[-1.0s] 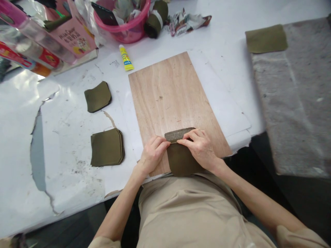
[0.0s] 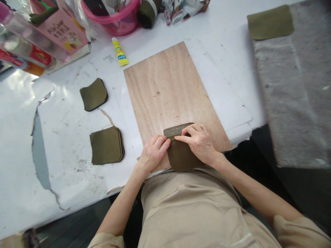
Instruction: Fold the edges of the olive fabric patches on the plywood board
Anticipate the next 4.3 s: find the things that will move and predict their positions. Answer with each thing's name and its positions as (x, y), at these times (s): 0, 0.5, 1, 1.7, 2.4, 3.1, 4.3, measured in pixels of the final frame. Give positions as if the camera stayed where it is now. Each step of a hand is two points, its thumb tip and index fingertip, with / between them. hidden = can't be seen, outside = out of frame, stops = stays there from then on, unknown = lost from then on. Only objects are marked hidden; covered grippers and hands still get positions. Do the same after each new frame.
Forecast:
olive fabric patch: (183, 155) (182, 155) (182, 155) (185, 155) (186, 154) (189, 154) (192, 154)
left hand: (167, 145)/(171, 141) (167, 145)/(171, 142) (163, 147)/(169, 143) (169, 148)/(175, 139) (172, 148)/(177, 138) (174, 148)/(180, 137) (177, 146)/(188, 134)
right hand: (183, 138)/(175, 138) (181, 140)/(175, 139) (181, 140)/(175, 139) (183, 137)/(178, 138) (187, 136)/(182, 137) (194, 135)/(188, 135) (200, 133)/(195, 133)

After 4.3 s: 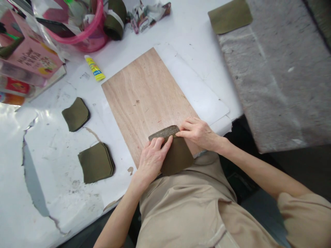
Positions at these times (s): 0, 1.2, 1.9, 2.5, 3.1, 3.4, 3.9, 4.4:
olive fabric patch: (177, 156) (177, 155) (173, 156) (173, 156) (175, 159) (176, 157) (153, 156) (101, 159)
olive fabric piece with speckled grey edge strip: (164, 133) (164, 134) (163, 136) (162, 136) (162, 136) (160, 139) (177, 149) (166, 145)
left hand: (163, 150)/(172, 137) (164, 150)/(173, 137) (152, 157)/(153, 149) (150, 156)/(151, 154) (165, 147)/(166, 143) (139, 152)/(142, 152) (139, 151)/(145, 149) (80, 168)/(79, 162)
right hand: (181, 134)/(177, 135) (188, 133)/(180, 132) (187, 135)/(181, 134) (174, 139)/(174, 137) (173, 142)/(174, 145) (178, 139)/(180, 141) (172, 139)/(173, 135) (169, 141)/(166, 138)

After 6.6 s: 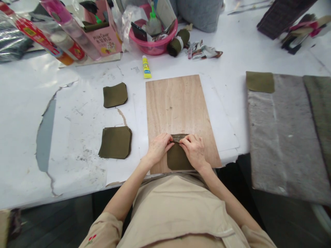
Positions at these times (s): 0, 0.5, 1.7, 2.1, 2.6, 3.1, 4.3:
right hand: (180, 143)/(181, 143) (181, 143)/(181, 145) (182, 144)/(181, 140) (179, 144)/(179, 143) (191, 142)/(192, 139) (181, 142)/(180, 142) (183, 141)/(177, 140)

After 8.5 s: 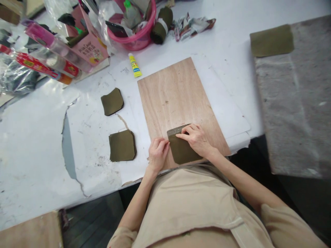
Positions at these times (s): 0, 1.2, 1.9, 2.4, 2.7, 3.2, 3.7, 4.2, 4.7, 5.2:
left hand: (168, 144)/(169, 143) (167, 145)/(168, 141) (170, 144)/(171, 141) (170, 145)/(171, 141) (168, 141)/(168, 141) (168, 140)/(169, 140) (168, 142)/(170, 139) (168, 142)/(170, 139) (166, 144)/(169, 140) (169, 144)/(172, 136)
right hand: (182, 136)/(177, 136) (183, 136)/(177, 135) (190, 130)/(186, 128) (176, 137)/(174, 135) (176, 137)/(176, 136) (175, 137)/(176, 138) (175, 138)/(173, 137) stops

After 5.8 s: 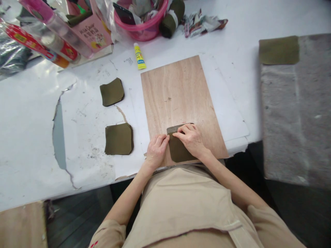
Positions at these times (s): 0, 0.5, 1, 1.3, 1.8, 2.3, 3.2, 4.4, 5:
olive fabric patch: (182, 147) (182, 147) (183, 147) (183, 147) (186, 147) (186, 147) (188, 148) (189, 147) (185, 146)
olive fabric piece with speckled grey edge strip: (176, 128) (176, 128) (178, 128) (178, 128) (179, 128) (181, 127) (182, 127) (183, 127) (179, 129)
left hand: (166, 142)/(171, 137) (167, 141)/(172, 135) (170, 142)/(173, 134) (169, 142)/(175, 134) (170, 142)/(176, 133) (170, 141)/(177, 133) (176, 140)/(185, 132) (179, 140)/(189, 131) (168, 140)/(167, 140)
right hand: (176, 135)/(174, 135) (176, 135)/(174, 135) (182, 133)/(179, 133) (184, 134)/(179, 133) (188, 133)/(183, 133) (191, 133)/(187, 132) (195, 132)/(190, 130) (199, 134)/(194, 131) (190, 135)/(190, 132)

